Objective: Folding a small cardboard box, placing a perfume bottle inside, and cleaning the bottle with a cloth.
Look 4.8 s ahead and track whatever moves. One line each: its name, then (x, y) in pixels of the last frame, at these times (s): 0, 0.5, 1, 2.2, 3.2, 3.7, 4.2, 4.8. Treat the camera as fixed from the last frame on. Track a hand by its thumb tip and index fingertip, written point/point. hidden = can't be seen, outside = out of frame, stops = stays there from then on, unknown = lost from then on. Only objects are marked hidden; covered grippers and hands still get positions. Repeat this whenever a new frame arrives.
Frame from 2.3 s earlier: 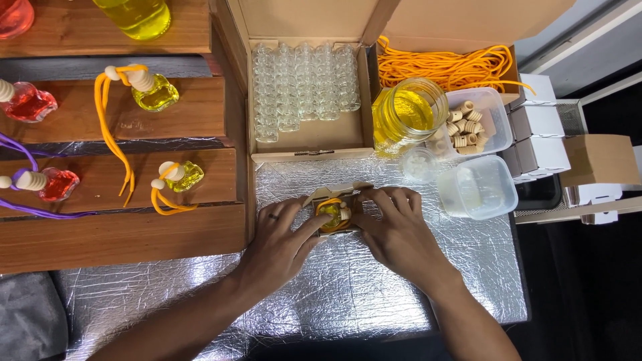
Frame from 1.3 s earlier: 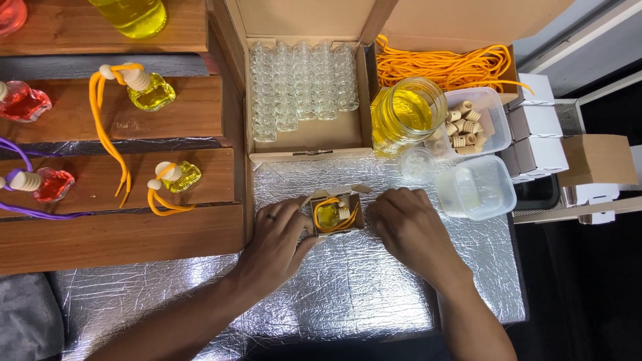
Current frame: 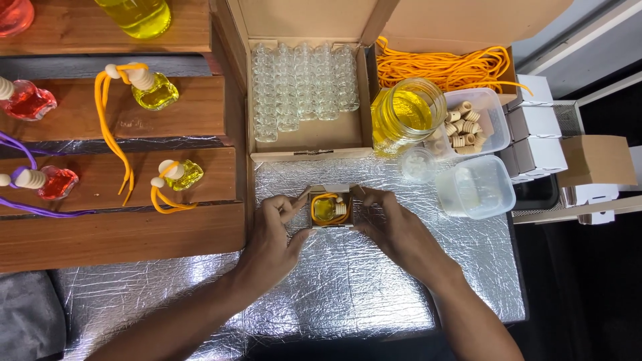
left hand: (304, 229)/(289, 213) (310, 231)/(304, 204) (309, 231)/(309, 201) (308, 230)/(308, 202) (310, 231)/(308, 212) stops
right hand: (355, 230)/(364, 208) (353, 225)/(351, 198) (353, 229)/(350, 206) (360, 232)/(358, 203) (342, 232)/(340, 212) (342, 229)/(335, 218) (337, 227)/(333, 219) (343, 235)/(336, 220)

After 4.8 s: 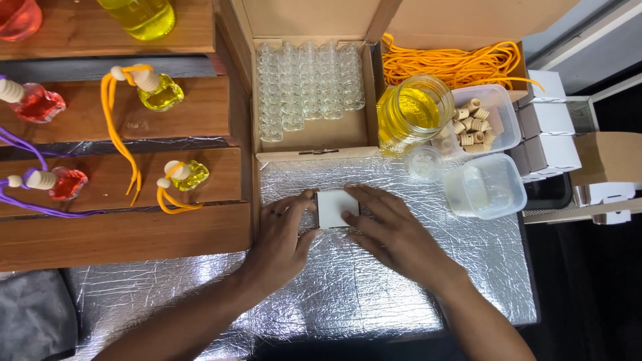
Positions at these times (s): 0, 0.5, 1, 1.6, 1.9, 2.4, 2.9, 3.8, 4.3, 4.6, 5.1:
small white cardboard box: (337, 209) (334, 209) (331, 231) (342, 238) (338, 246) (339, 240) (338, 245) (330, 233) (322, 218) (323, 216) (323, 221)
left hand: (317, 231)/(316, 212) (310, 226)/(302, 197) (314, 231)/(324, 196) (325, 244)/(337, 240) (321, 237)/(332, 226) (323, 241)/(335, 229) (323, 243)/(332, 235) (319, 242)/(320, 208) (320, 238)/(309, 197) (310, 229)/(302, 208) (309, 225)/(304, 224)
right hand: (349, 234)/(342, 220) (350, 243)/(355, 191) (331, 272)/(339, 191) (335, 283)/(332, 205) (332, 287)/(327, 215) (330, 278)/(330, 210) (331, 279)/(330, 213) (342, 268)/(352, 189) (339, 250)/(345, 197) (344, 234)/(344, 201) (338, 260)/(333, 209)

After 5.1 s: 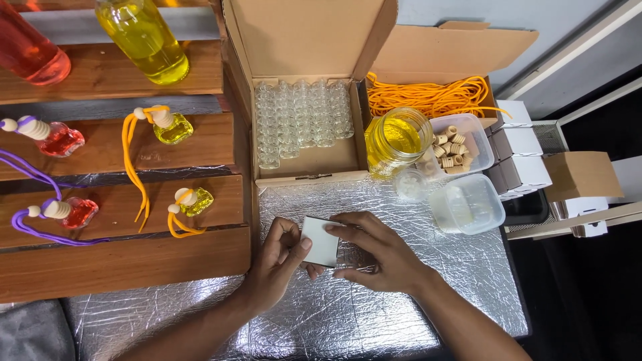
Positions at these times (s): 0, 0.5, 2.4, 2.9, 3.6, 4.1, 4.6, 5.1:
small white cardboard box: (320, 242) (333, 245) (523, 103) (518, 103) stops
left hand: (307, 245)/(303, 245) (314, 261)/(312, 259) (304, 276)/(309, 275) (331, 274)/(343, 251) (332, 272)/(344, 248) (329, 274)/(344, 250) (326, 274)/(341, 256) (321, 276)/(337, 260)
right hand: (335, 277)/(329, 229) (331, 273)/(341, 237) (519, 96)/(544, 104) (512, 99)/(537, 104) (518, 94)/(538, 105) (612, 67)/(615, 75) (355, 183)/(357, 167) (322, 160)/(287, 144)

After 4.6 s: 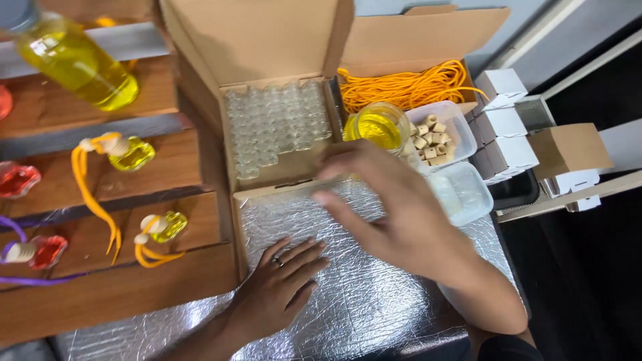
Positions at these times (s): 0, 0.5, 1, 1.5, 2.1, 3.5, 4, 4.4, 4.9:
small empty clear glass bottle: (267, 158) (268, 159) (268, 158) (298, 202) (308, 258) (319, 218) (322, 214) (320, 215) (329, 217)
dark grey cloth: hidden hidden hidden hidden hidden outside outside (271, 357) (336, 280)
left hand: (315, 285)/(329, 264) (309, 288)/(325, 268) (307, 289)/(322, 268) (295, 275)/(302, 247) (295, 267)/(291, 253) outside/(115, 355) outside outside (350, 290)/(360, 269)
right hand: (321, 200)/(322, 181) (299, 167)/(260, 154) (280, 169)/(260, 162) (299, 204)/(286, 196) (315, 262)/(296, 244) (313, 243)/(312, 234) (311, 241)/(308, 229) (313, 242)/(311, 230) (326, 244)/(331, 229)

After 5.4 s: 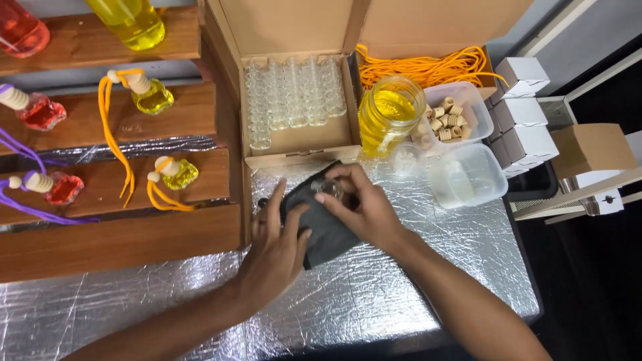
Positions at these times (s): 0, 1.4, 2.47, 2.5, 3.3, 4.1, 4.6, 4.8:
small empty clear glass bottle: (328, 191) (302, 211) (293, 216) (293, 216) (293, 223) stops
left hand: (309, 233)/(308, 211) (280, 224)/(292, 216) (289, 229)/(297, 212) (289, 229)/(298, 212) (291, 233)/(298, 216) (294, 233)/(300, 219) stops
right hand: (320, 199)/(326, 179) (310, 221)/(309, 204) (313, 219)/(296, 211) (313, 219)/(297, 211) (311, 221)/(296, 211) (305, 227)/(294, 212) stops

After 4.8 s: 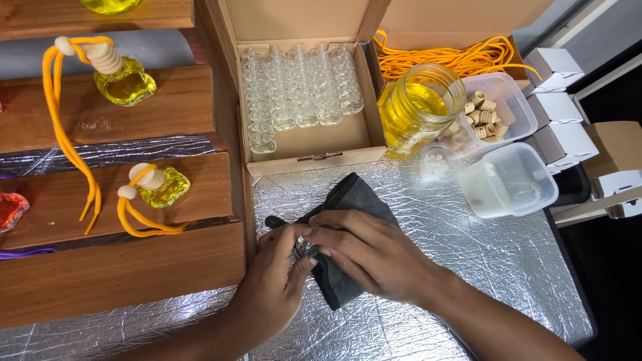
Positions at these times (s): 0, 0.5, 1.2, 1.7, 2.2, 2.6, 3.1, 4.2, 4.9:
small empty clear glass bottle: (305, 246) (306, 245) (313, 255) (312, 251) (310, 238) (305, 243) (313, 235) (316, 226) (317, 236)
left hand: (312, 258)/(314, 241) (304, 259)/(312, 233) (301, 263)/(309, 233) (299, 263)/(309, 234) (301, 259)/(307, 231) (302, 256)/(307, 233) (303, 258)/(311, 232) (299, 250)/(305, 230) (296, 251)/(309, 242)
right hand: (329, 252)/(309, 233) (336, 254)/(317, 240) (339, 246)/(315, 246) (336, 238)/(313, 242) (327, 243)/(317, 224) (322, 257)/(314, 237) (323, 255)/(329, 242) (327, 250)/(324, 230) (323, 259)/(332, 231)

